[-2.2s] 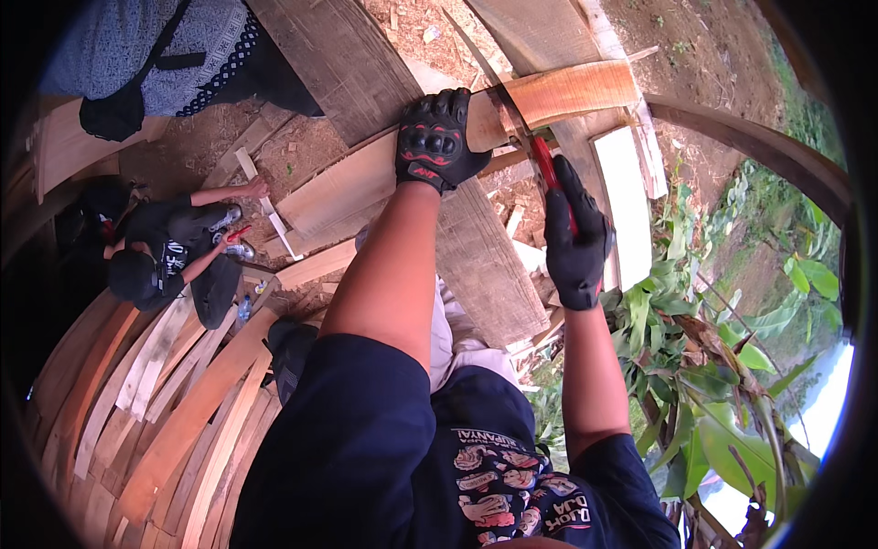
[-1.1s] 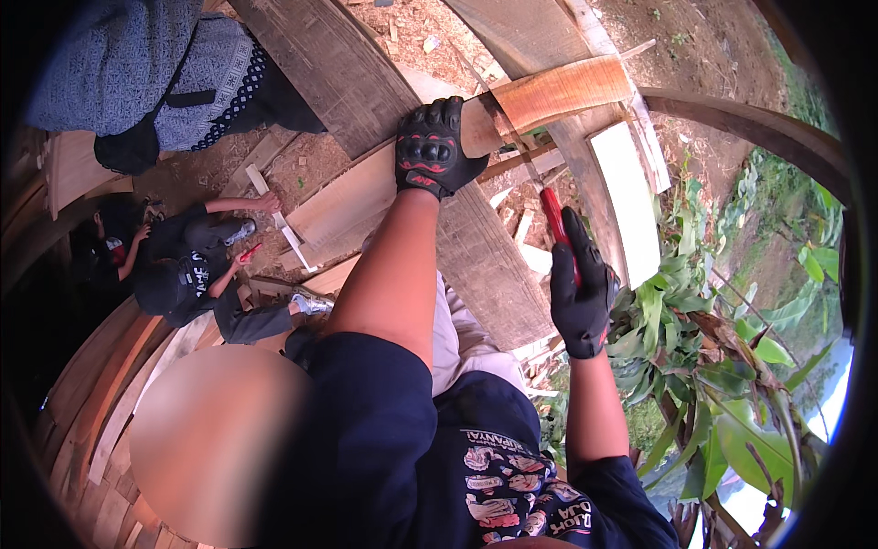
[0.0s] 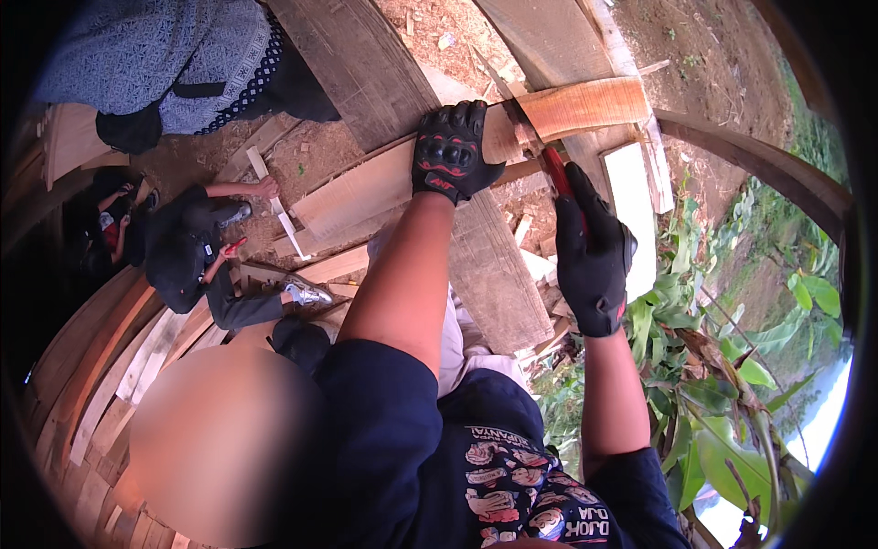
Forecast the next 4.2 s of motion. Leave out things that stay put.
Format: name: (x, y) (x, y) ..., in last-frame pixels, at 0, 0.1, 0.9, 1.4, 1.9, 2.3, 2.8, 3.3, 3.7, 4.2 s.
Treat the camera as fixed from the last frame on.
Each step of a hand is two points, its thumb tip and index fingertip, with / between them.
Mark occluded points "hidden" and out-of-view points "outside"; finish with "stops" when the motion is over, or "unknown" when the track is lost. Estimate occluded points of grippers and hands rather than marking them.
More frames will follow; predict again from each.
red-handled hand saw: (530, 126) (508, 90) (608, 203) (564, 203) (499, 78) (564, 225) (501, 85) (565, 236) (513, 98) (565, 255)
right hand: (565, 201)/(571, 172) (539, 125)/(544, 101) (695, 241)/(679, 214) (589, 285)/(598, 247) (523, 123)/(531, 103) (590, 329)/(600, 295) (526, 110)/(532, 98) (589, 342)/(599, 307) (543, 135)/(549, 115) (581, 352)/(591, 317)

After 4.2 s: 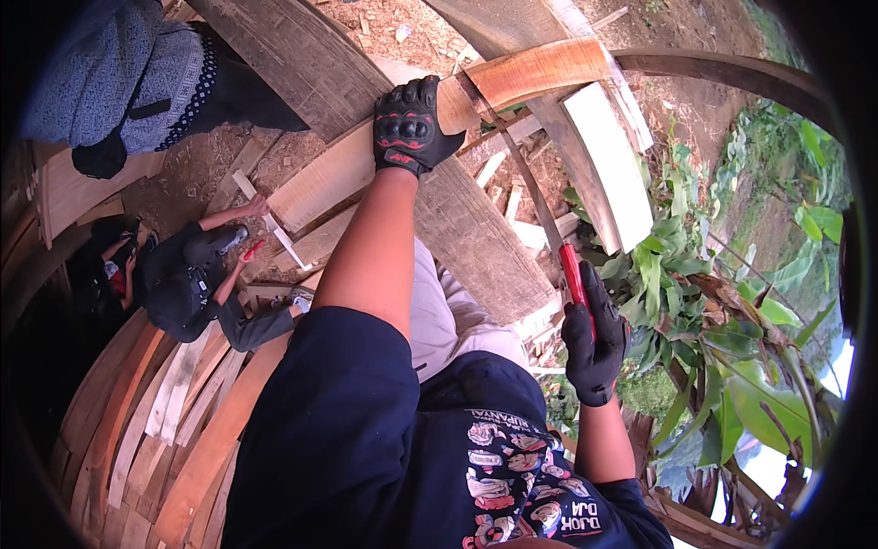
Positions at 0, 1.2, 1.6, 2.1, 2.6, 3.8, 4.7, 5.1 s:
red-handled hand saw: (542, 206) (512, 134) (451, 54) (539, 154) (485, 104) (623, 375) (562, 385) (536, 404)
long orange-brown wooden plank: (359, 162) (367, 160) (375, 164) (379, 166) (380, 170) (401, 203) (471, 254) (471, 254)
short orange-brown wood piece: (538, 70) (538, 70) (538, 70) (538, 70) (538, 70) (538, 70) (538, 70) (560, 59)
left hand: (460, 123)/(434, 79) (465, 135)/(441, 87) (471, 118)/(429, 74) (469, 125)/(426, 79) (469, 125)/(426, 80) (483, 202)/(483, 164) (538, 175)/(532, 119) (495, 102)/(473, 52)
right hand: (576, 304)/(581, 267) (544, 196)/(548, 169) (483, 80)/(484, 65) (592, 232)/(593, 192) (517, 143)/(518, 120) (615, 433)/(627, 410) (570, 406)/(574, 401) (543, 419)/(541, 417)

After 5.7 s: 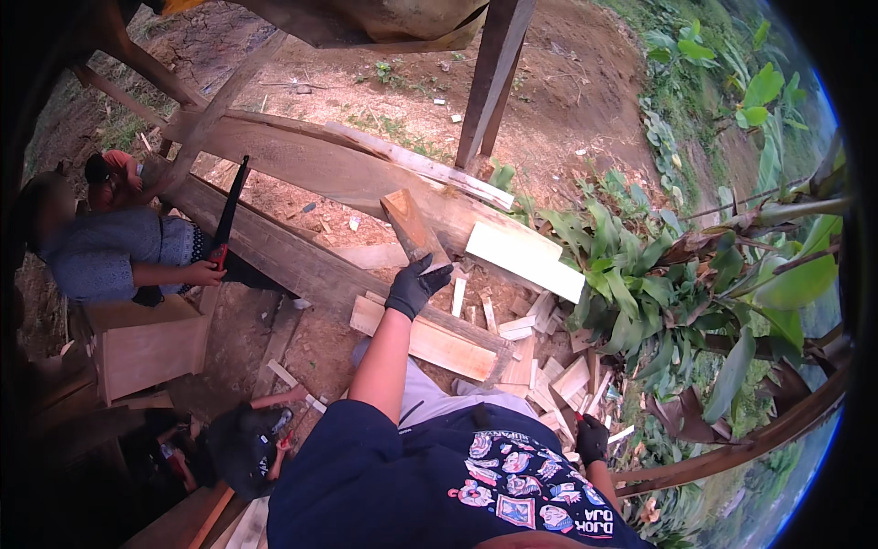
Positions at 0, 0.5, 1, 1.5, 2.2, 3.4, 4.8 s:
red-handled hand saw: (569, 414) (559, 420) (552, 443) (548, 471) (562, 440) (589, 362) (455, 186)
short orange-brown wood piece: (416, 231) (388, 133) hidden hidden hidden hidden hidden
pale white wooden board: (525, 262) (525, 262) (525, 262) (523, 265) (462, 226) stops
left hand: (426, 257)/(439, 259) (394, 154)/(390, 148) (476, 296)/(461, 267) (515, 258)/(522, 240) (448, 282)/(450, 237) (457, 335)/(464, 316) (392, 488)/(387, 484)
right hand: (579, 421)/(585, 416) (569, 422)/(568, 423) (558, 442)/(559, 441) (557, 476)/(560, 474) (570, 447)/(571, 445) (621, 402)/(621, 368) (524, 210)/(521, 179)

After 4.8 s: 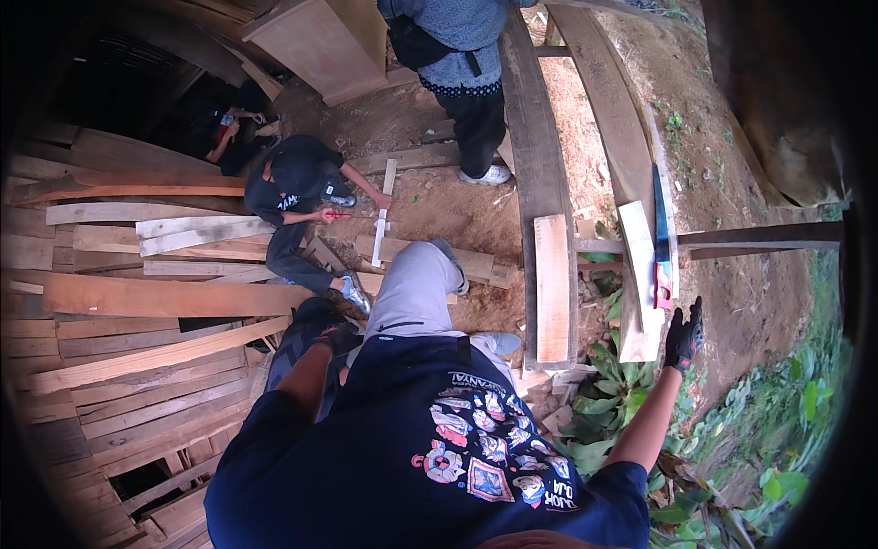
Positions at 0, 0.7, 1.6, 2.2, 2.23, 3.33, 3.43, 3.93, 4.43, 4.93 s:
blue-handled knife: hidden hidden hidden outside outside outside outside (312, 6) (354, 44) (409, 102)
left hand: (360, 340)/(359, 333) (367, 284)/(358, 295) (293, 278)/(293, 279) (323, 52)/(326, 54) (324, 47)/(326, 49) (264, 12)/(261, 12) outside/(271, 2) outside outside outside
right hand: (681, 311)/(700, 295) outside outside outside outside outside outside outside outside (296, 17)/(306, 22)

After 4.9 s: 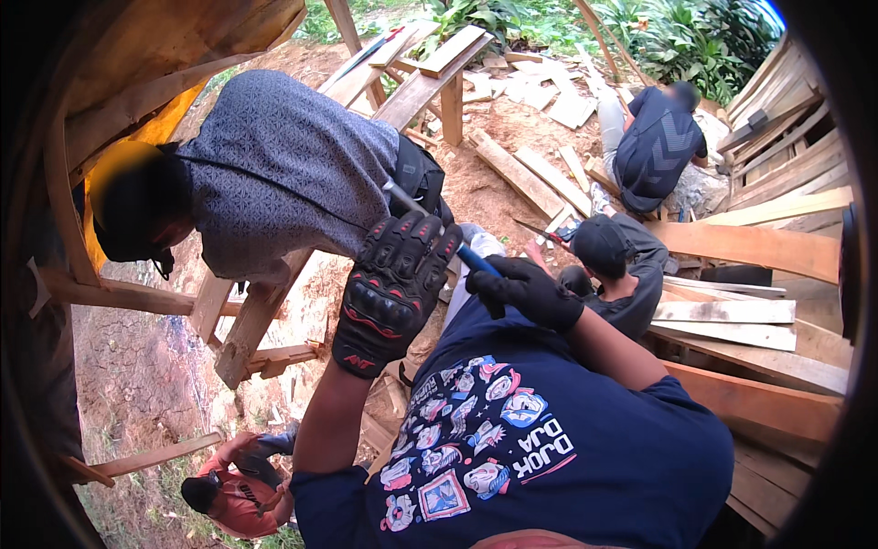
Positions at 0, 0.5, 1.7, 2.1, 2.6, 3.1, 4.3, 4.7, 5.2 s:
long orange-brown wooden plank: (451, 51) (451, 51) (452, 46) (455, 64) (461, 40) (452, 17) (449, 26) (445, 22) (449, 40)
blue-handled knife: (446, 237) (554, 150) (585, 115) (592, 90) (605, 130) (533, 51) (454, 74) (441, 68) (447, 88)
left hand: (438, 275)/(447, 232) (395, 136)/(383, 121) (471, 56)/(446, 46) (470, 66)/(453, 61) (467, 47)/(442, 44) (463, 22)/(437, 26) (423, 31)/(419, 38) (427, 29)/(422, 36) (469, 34)/(462, 41)
right hand: (479, 290)/(472, 289) (540, 128)/(537, 139) (571, 79)/(572, 85) (574, 53)/(577, 59) (604, 92)/(601, 93) (537, 37)/(544, 41) (467, 10)/(474, 20) (466, 9)/(468, 19) (463, 31)/(471, 31)

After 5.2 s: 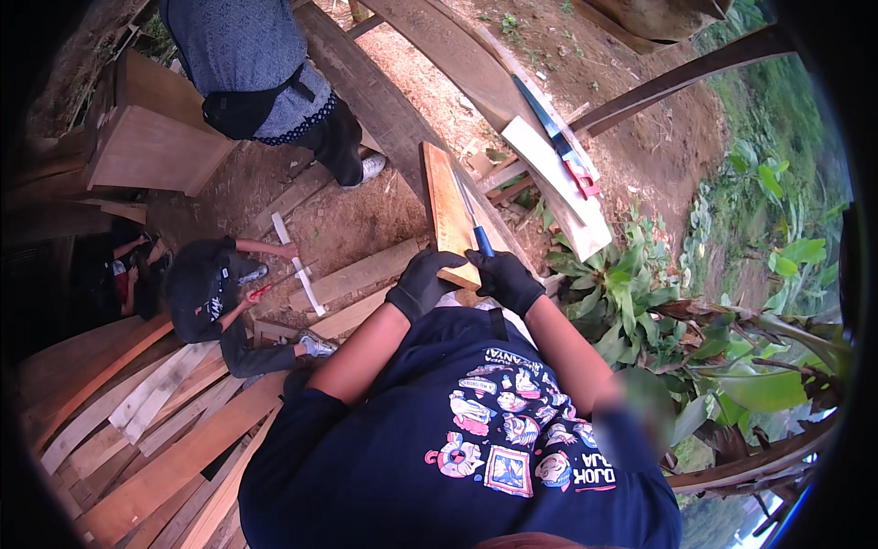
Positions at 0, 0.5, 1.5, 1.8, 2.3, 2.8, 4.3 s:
long orange-brown wooden plank: (450, 217) (472, 229) stops
blue-handled knife: (475, 224) (520, 270) (510, 288) stops
left hand: (454, 257)/(463, 245) (484, 260)/(492, 254) (502, 306)/(511, 297) (501, 308)/(508, 299) (502, 303)/(503, 300) (501, 301)/(504, 292) (503, 298)/(510, 290)
right hand: (471, 252)/(474, 269) (529, 301)/(535, 289) (531, 318)/(530, 297) (532, 319)/(528, 298) (530, 322)/(523, 295) (524, 322)/(520, 299) (526, 315)/(528, 295)

